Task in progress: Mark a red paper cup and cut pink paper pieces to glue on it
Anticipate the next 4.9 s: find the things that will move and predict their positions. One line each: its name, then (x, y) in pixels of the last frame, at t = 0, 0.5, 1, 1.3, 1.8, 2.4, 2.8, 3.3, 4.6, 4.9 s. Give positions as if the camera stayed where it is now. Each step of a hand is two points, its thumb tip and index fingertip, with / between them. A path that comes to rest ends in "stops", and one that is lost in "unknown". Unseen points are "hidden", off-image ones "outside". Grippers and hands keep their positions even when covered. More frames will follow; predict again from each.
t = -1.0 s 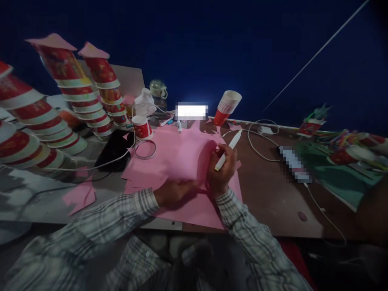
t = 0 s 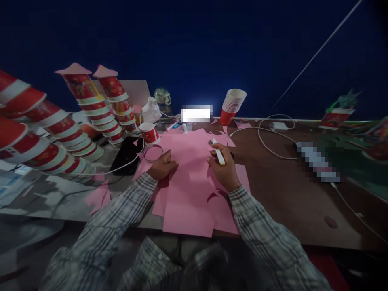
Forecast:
white marker pen: (218, 152) (211, 154) (212, 154) (217, 153) (215, 152) (212, 151) (203, 139) (185, 138) (171, 132) (169, 132)
pink paper sheet with curved cutouts: (189, 178) (184, 179) (183, 179) (182, 178) (182, 177) (181, 184) (177, 193) (174, 199) stops
left hand: (181, 162)/(176, 161) (178, 155)/(173, 157) (176, 154)/(172, 155) (175, 153)/(172, 153) (173, 152)/(170, 153) (179, 160)/(175, 162) (183, 165)/(175, 168) (184, 169)/(177, 173) (185, 172)/(183, 174) (184, 171)/(183, 173)
right hand: (208, 159)/(212, 147) (204, 160)/(206, 150) (207, 158)/(208, 149) (211, 155)/(213, 147) (208, 156)/(209, 151) (215, 154)/(218, 143) (210, 142)/(211, 135) (192, 140)/(191, 134) (179, 137)/(182, 132) (174, 135)/(181, 130)

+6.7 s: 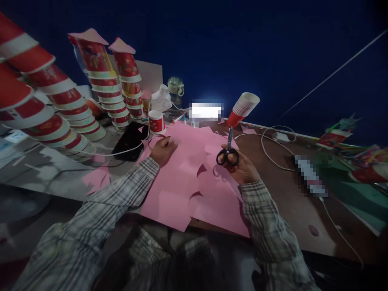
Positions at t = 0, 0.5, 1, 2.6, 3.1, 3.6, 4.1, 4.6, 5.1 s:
black-handled scissors: (229, 150) (219, 154) (213, 156) (211, 158) (213, 157) (210, 156) (209, 156) (212, 155) (207, 158)
pink paper sheet with curved cutouts: (179, 172) (179, 171) (178, 173) hidden (173, 167) (176, 171) (178, 171) (181, 170) (182, 164)
right hand: (227, 155)/(223, 146) (219, 157)/(215, 155) (210, 160)/(209, 157) (210, 167)/(208, 161) (214, 164)/(210, 159) (208, 161)/(206, 159) (206, 160)/(206, 158) (210, 158)/(209, 155) (209, 164)/(203, 160)

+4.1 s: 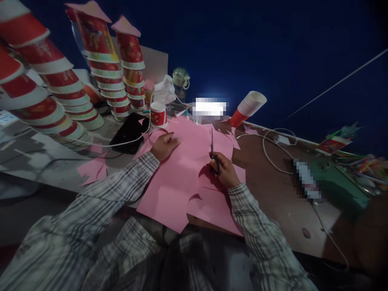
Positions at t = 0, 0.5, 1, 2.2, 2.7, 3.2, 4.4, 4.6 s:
black-handled scissors: (213, 154) (216, 153) (211, 156) (248, 146) (245, 151) (247, 153) (223, 151) (224, 150)
pink paper sheet with curved cutouts: (178, 167) (181, 166) (183, 160) (195, 165) (189, 146) (184, 129) (177, 145) (177, 145)
left hand: (182, 141)/(172, 144) (181, 139)/(171, 144) (175, 130)/(167, 139) (184, 147)/(188, 142) unknown
right hand: (208, 158)/(208, 156) (212, 156)/(211, 153) (211, 162)/(205, 158) (235, 150)/(239, 146) (236, 148)/(242, 147) (240, 148)/(248, 147) (212, 156)/(218, 151) (214, 155)/(218, 150)

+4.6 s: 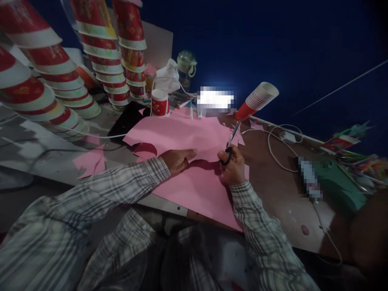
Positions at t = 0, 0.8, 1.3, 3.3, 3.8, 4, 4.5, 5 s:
black-handled scissors: (230, 145) (235, 147) (226, 149) (216, 178) (215, 177) (217, 181) (233, 170) (232, 164)
pink paper sheet with curved cutouts: (181, 138) (177, 133) (174, 130) hidden hidden hidden (177, 126) (176, 124)
left hand: (199, 151)/(205, 147) (189, 140)/(188, 139) (186, 132)/(191, 133) unknown
right hand: (219, 151)/(224, 145) (233, 149)/(228, 143) (225, 153)/(219, 145) (231, 189)/(212, 187) (228, 190)/(210, 187) (233, 196)/(212, 190) (248, 184)/(225, 177) (244, 175)/(223, 167)

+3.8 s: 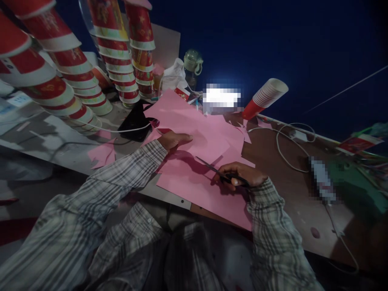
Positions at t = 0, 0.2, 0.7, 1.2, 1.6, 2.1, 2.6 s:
black-handled scissors: (219, 172) (221, 175) (237, 166) (237, 160) (229, 154) (227, 148) (227, 147)
right hand: (232, 183)/(214, 182) (236, 189)/(216, 185) (252, 179)/(230, 173) (248, 170)/(227, 163) (236, 165)/(219, 156) (232, 155)/(218, 149) (231, 153)/(218, 149)

